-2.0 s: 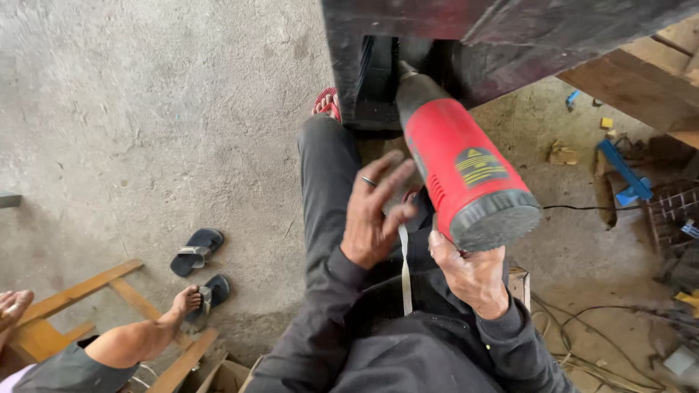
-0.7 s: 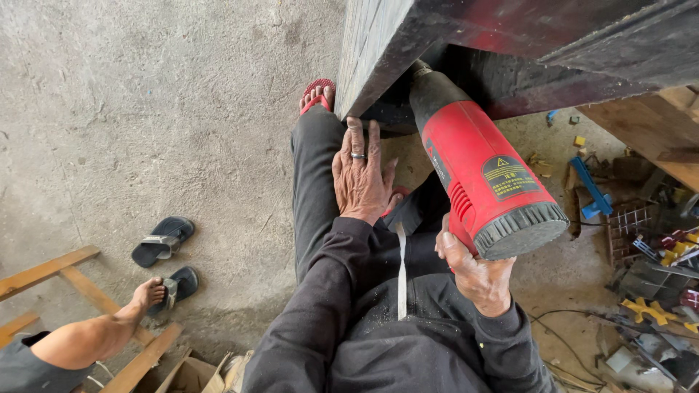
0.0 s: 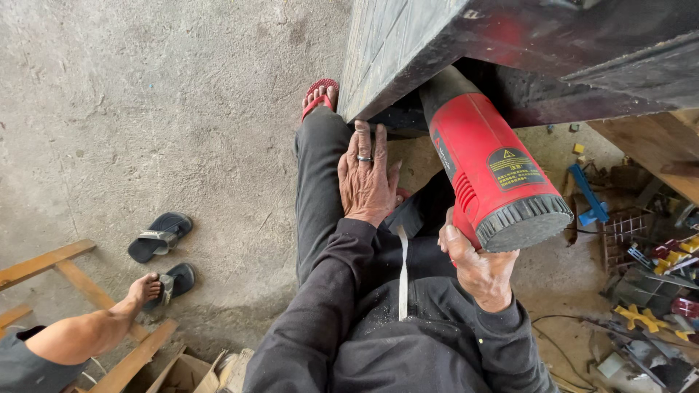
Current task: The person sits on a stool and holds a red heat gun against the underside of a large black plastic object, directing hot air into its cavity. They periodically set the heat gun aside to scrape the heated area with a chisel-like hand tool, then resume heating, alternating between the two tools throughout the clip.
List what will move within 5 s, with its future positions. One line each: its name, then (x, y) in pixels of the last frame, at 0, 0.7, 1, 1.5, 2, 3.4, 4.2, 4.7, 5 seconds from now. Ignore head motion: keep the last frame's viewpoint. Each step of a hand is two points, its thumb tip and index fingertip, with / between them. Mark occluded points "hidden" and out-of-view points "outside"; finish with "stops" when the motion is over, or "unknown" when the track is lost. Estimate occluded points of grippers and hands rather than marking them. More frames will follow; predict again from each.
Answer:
red heat gun: (481, 155) (486, 153) (484, 152) (490, 153) (491, 150) (473, 159) (469, 146) (489, 122) (497, 118)
left hand: (394, 165)/(377, 125) (399, 165)/(384, 126) (399, 165)/(383, 126) (406, 166)/(390, 129) (411, 163)/(395, 126) (428, 170)/(417, 131) (431, 169)/(413, 126) (445, 172)/(423, 128) (438, 170)/(429, 131)
right hand: (448, 226)/(461, 208) (456, 225)/(471, 199) (454, 223)/(469, 201) (462, 224)/(472, 207) (464, 222)/(470, 211) (457, 242)/(485, 192) (456, 238)/(471, 203) (478, 206)/(489, 173) (488, 205)/(496, 172)

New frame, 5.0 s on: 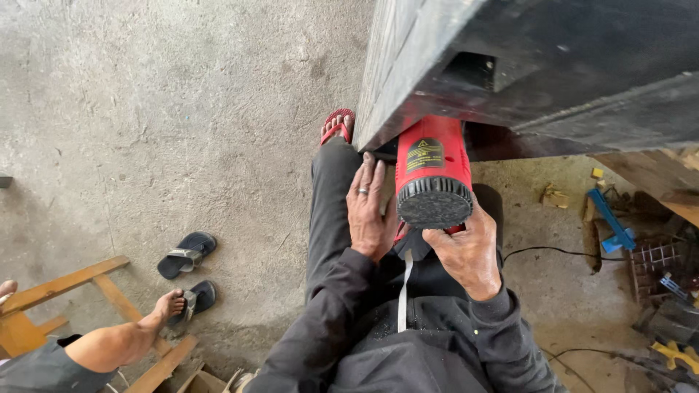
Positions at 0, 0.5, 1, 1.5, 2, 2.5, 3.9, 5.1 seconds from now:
red heat gun: (434, 148) (437, 202) (450, 242) (447, 213) (445, 197) (442, 195) (440, 190) (444, 155)
left hand: (394, 192)/(380, 157) (472, 281)/(473, 246) (490, 317)/(495, 293) (480, 286)/(491, 263) (478, 263)/(484, 239) (479, 260)/(482, 236) (477, 253)/(480, 229) (480, 204)/(482, 183)
right hand: (426, 227)/(434, 197) (435, 278)/(458, 233) (445, 318)/(467, 275) (443, 290)/(457, 255) (438, 272)/(455, 239) (436, 269)/(452, 237) (437, 264)/(456, 224) (444, 218)/(461, 177)

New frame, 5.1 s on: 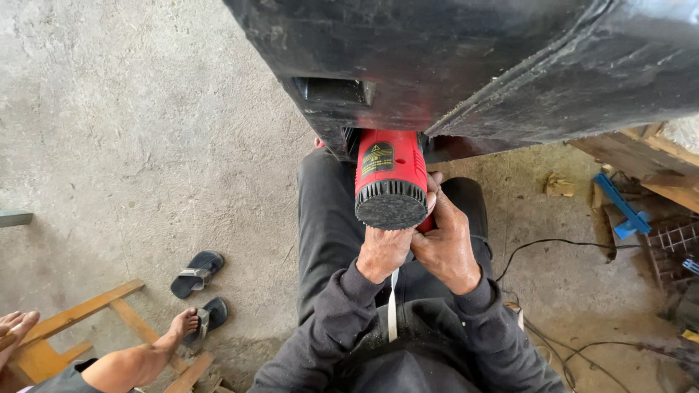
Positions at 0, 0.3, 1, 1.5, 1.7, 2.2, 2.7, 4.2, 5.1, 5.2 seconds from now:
red heat gun: (391, 155) (394, 153) (386, 186) (384, 231) (388, 231) (385, 229) (384, 211) (386, 193) (385, 159) (388, 155)
left hand: (428, 202)/(432, 180) (431, 198)/(435, 181) (425, 250)/(429, 230) (423, 304)/(429, 275) (427, 303)/(431, 270) (425, 299)/(429, 272) (424, 276)/(427, 247) (425, 260)/(430, 238) (422, 213)/(429, 191) (425, 209)/(431, 184)
right hand: (400, 219)/(412, 175) (404, 217)/(414, 178) (395, 261)/(407, 225) (391, 307)/(404, 266) (395, 308)/(411, 264) (393, 305)/(408, 260) (393, 286)/(408, 244) (396, 271)/(409, 231) (394, 226)/(407, 187) (394, 222)/(407, 186)

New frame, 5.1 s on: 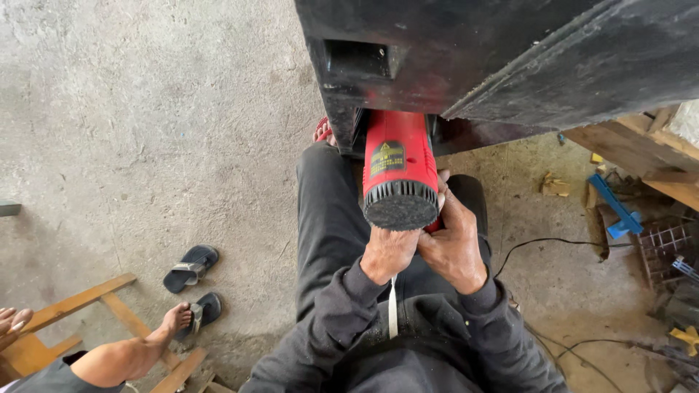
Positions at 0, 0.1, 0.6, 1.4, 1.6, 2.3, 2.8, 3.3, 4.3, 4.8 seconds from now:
red heat gun: (398, 147) (400, 144) (404, 145) (396, 141) (395, 163) (397, 203) (409, 215) (393, 205) (363, 212) (370, 211)
left hand: (435, 202)/(441, 181) (437, 198)/(444, 174) (442, 188)/(447, 165) (429, 216)/(434, 203) (427, 231)/(434, 215) (431, 263)/(440, 237) (440, 279)/(446, 245) (419, 271)/(427, 233) (410, 285)/(412, 257) (416, 261)/(421, 260)
right hand: (405, 216)/(419, 176) (404, 212)/(418, 176) (409, 204)/(424, 163) (402, 227)/(409, 205) (402, 246)/(409, 217) (405, 284)/(422, 235) (416, 293)/(431, 251) (399, 280)/(414, 235) (478, 294)/(491, 247) outside

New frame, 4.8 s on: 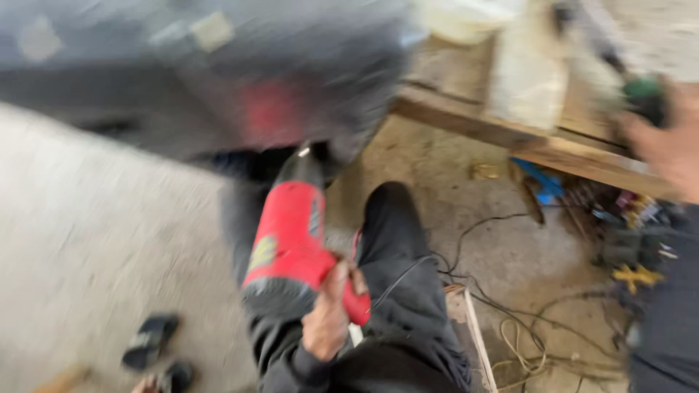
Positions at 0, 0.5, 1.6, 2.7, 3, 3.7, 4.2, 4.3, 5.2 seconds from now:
red heat gun: (288, 231) (286, 216) (290, 227) (306, 254) (309, 243) (310, 240) (314, 239) (314, 239) (311, 231)
green-handled chisel-like tool wrapped in black cord: (642, 93) hidden (317, 202) (299, 195) (309, 191) (298, 185) (295, 191) (296, 192) (291, 183)
left hand: (339, 266)/(347, 264) (335, 259)/(337, 262) (319, 285)/(315, 269) (320, 291)/(314, 270) (330, 282)/(315, 258) (324, 282)/(328, 270) (309, 275)/(326, 270) (308, 273)/(325, 269) (310, 271)/(329, 258)

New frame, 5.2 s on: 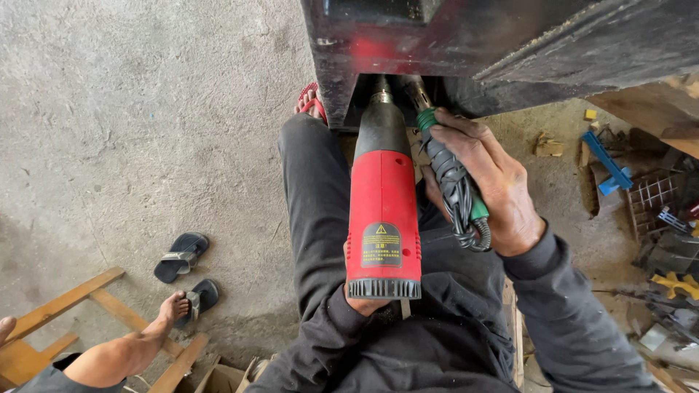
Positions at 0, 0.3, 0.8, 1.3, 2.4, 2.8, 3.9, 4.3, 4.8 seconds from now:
red heat gun: (382, 192) (381, 191) (379, 191) (382, 190) (391, 202) (390, 205) (383, 187) stops
green-handled chisel-like tool wrapped in black cord: (439, 147) (447, 142) (445, 141) (444, 141) (447, 154) (457, 171) (426, 127) (422, 119) (409, 105)
left hand: (375, 237)/(396, 225) (405, 259)/(402, 233) (403, 252)/(402, 229) (401, 248)/(401, 224) (392, 246)/(405, 240) (396, 255)/(407, 247) (401, 248)/(403, 235) (374, 233)/(393, 224) (365, 235)/(387, 226)
right hand: (430, 173)/(439, 127) (428, 162)/(457, 127) (426, 161)/(451, 122) (423, 162)/(445, 119) (438, 188)/(444, 133) (448, 206)/(456, 154) (418, 154)/(423, 109) (411, 146)/(419, 94) (396, 130)/(409, 80)

